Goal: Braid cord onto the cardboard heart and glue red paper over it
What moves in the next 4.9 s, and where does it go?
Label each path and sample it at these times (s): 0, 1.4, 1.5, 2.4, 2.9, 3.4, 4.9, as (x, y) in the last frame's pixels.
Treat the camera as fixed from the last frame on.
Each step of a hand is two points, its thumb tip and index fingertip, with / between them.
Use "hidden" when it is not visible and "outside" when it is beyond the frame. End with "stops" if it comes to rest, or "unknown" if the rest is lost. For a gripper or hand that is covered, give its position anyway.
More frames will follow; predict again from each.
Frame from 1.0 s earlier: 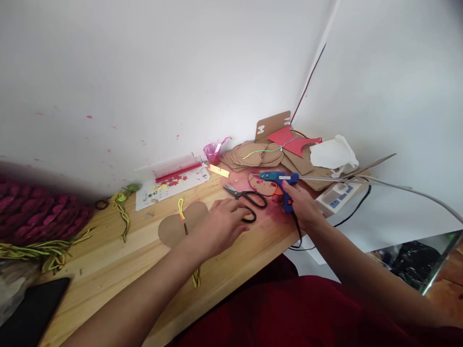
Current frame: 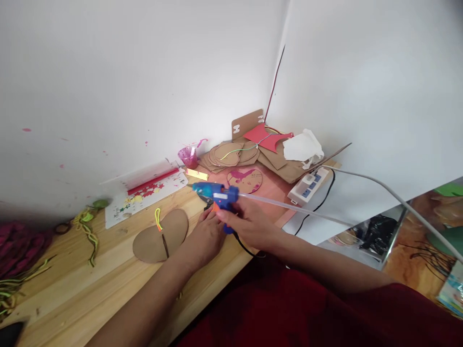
blue hot glue gun: (223, 199) (253, 187) stops
red paper sheet: (265, 137) (265, 137) (265, 137) (265, 137) (257, 129) (264, 126) (130, 295)
right hand: (218, 212)/(219, 211) (283, 187)/(280, 198) (285, 185)/(282, 196) (267, 141)/(278, 136) (267, 133)/(268, 131) (271, 97)/(268, 115) (146, 241)/(171, 256)

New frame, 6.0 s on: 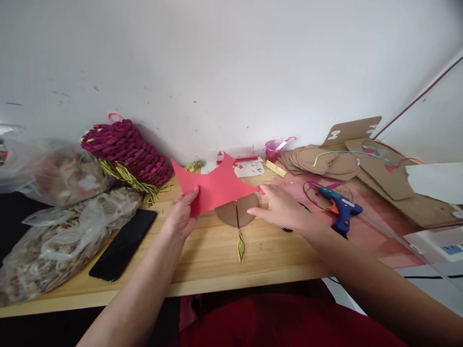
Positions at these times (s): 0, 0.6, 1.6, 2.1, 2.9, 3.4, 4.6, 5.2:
red paper sheet: (216, 188) (217, 173) (241, 197) (236, 192) stops
cardboard heart with yellow cord: (237, 210) (237, 210) (235, 178) (230, 172) stops
left hand: (200, 188)/(199, 183) (197, 175)/(199, 171) (220, 187)/(214, 183) (215, 184)/(203, 171) (215, 183)/(205, 171) (218, 184)/(208, 173) (221, 184)/(217, 179) (218, 184)/(217, 180)
right hand: (250, 208)/(256, 196) (239, 198)/(243, 191) (247, 187)/(253, 190) (250, 185)/(254, 185) (250, 173)/(266, 188) (254, 168)/(265, 187) (254, 170)/(261, 179) (245, 182)/(250, 187)

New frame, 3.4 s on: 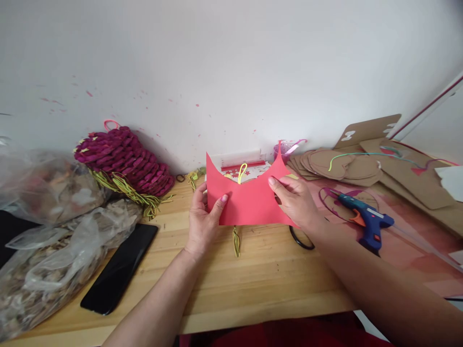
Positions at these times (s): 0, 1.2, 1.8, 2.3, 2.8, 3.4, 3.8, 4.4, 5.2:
left hand: (227, 196)/(214, 183) (230, 196)/(224, 190) (226, 196)/(224, 190) (223, 194)/(224, 191) (226, 196)/(224, 192) (227, 197)/(224, 195) (224, 194)/(225, 196) (222, 192)/(220, 185) (216, 190)/(211, 189)
right hand: (268, 177)/(280, 198) (267, 179)/(274, 189) (257, 193)/(262, 198) (258, 193)/(270, 202) (258, 192)/(278, 201) (259, 191)/(278, 202) (259, 191)/(273, 200) (258, 191)/(266, 199) (256, 192)/(271, 203)

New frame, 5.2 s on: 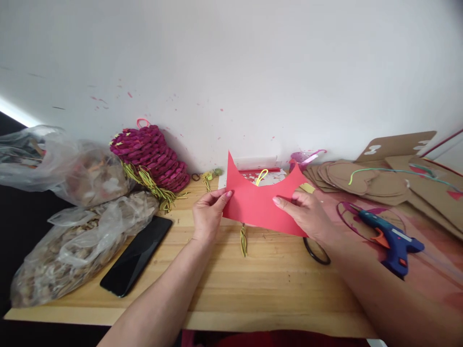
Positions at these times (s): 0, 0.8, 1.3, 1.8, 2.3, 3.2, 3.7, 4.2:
red paper sheet: (262, 204) (263, 204) (263, 204) (263, 205) (259, 210) (261, 214) (264, 208) (301, 208)
cardboard heart with yellow cord: (258, 184) (259, 184) (258, 184) (257, 185) (253, 190) (254, 192) (256, 200) (264, 210)
left hand: (232, 192)/(227, 191) (229, 190)/(227, 190) (206, 180)/(215, 184) (206, 181)/(217, 188) (242, 201)/(238, 193) (244, 205)/(247, 200) (247, 213)/(254, 211) unknown

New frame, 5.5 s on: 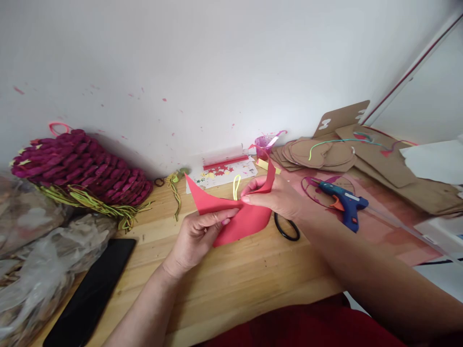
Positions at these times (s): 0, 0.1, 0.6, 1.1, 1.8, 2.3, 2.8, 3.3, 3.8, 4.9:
red paper sheet: (241, 217) (241, 218) (241, 215) (240, 215) (239, 214) (233, 210) (221, 196) (211, 185) (197, 175) (200, 183)
cardboard heart with yellow cord: (236, 200) (236, 201) (234, 195) (233, 196) (232, 197) (224, 191) (207, 182) (194, 172) (177, 165) (181, 168)
black scissors: (287, 224) (287, 224) (287, 224) (287, 224) (287, 224) (287, 224) (287, 224) (287, 224) (287, 224) (268, 173)
left hand: (227, 222)/(237, 211) (226, 221)/(236, 211) (224, 219)/(232, 210) (223, 218)/(232, 209) (221, 217)/(229, 208) (220, 212)/(222, 201) (210, 203)/(204, 189) (201, 192)/(195, 179) (186, 187)/(181, 175) (183, 191)/(179, 177)
right hand: (243, 198)/(244, 198) (243, 198)/(243, 197) (244, 187)/(241, 183) (243, 186)/(240, 181) (244, 187)/(240, 188) (241, 187)/(252, 196) (243, 186)/(245, 190) (256, 178)/(263, 186) (277, 205)/(285, 199) (261, 182)/(271, 185)

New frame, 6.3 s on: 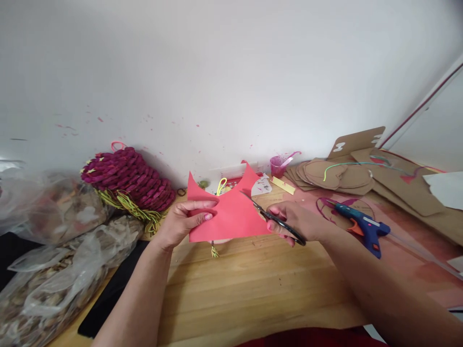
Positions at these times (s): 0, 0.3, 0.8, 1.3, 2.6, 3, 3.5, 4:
red paper sheet: (229, 214) (233, 218) (235, 219) (232, 218) (250, 223) (267, 253) (255, 239) (251, 241)
cardboard heart with yellow cord: (218, 194) (224, 197) (225, 198) (220, 197) (239, 202) (254, 215) (244, 214) (241, 215)
black scissors: (272, 217) (273, 217) (272, 218) (272, 210) (308, 210) stops
left hand: (212, 215)/(212, 204) (216, 217)/(216, 207) (217, 219)/(218, 207) (214, 216)/(213, 207) (236, 224)/(234, 212) (251, 248)/(252, 234) (245, 237)/(246, 226) (238, 245)/(242, 229)
right hand: (263, 230)/(279, 223) (260, 228)/(276, 225) (259, 224)/(277, 224) (260, 220)/(279, 220) (264, 204)/(262, 204) (264, 204)/(264, 207) (257, 207)/(257, 202) (256, 210)/(256, 204)

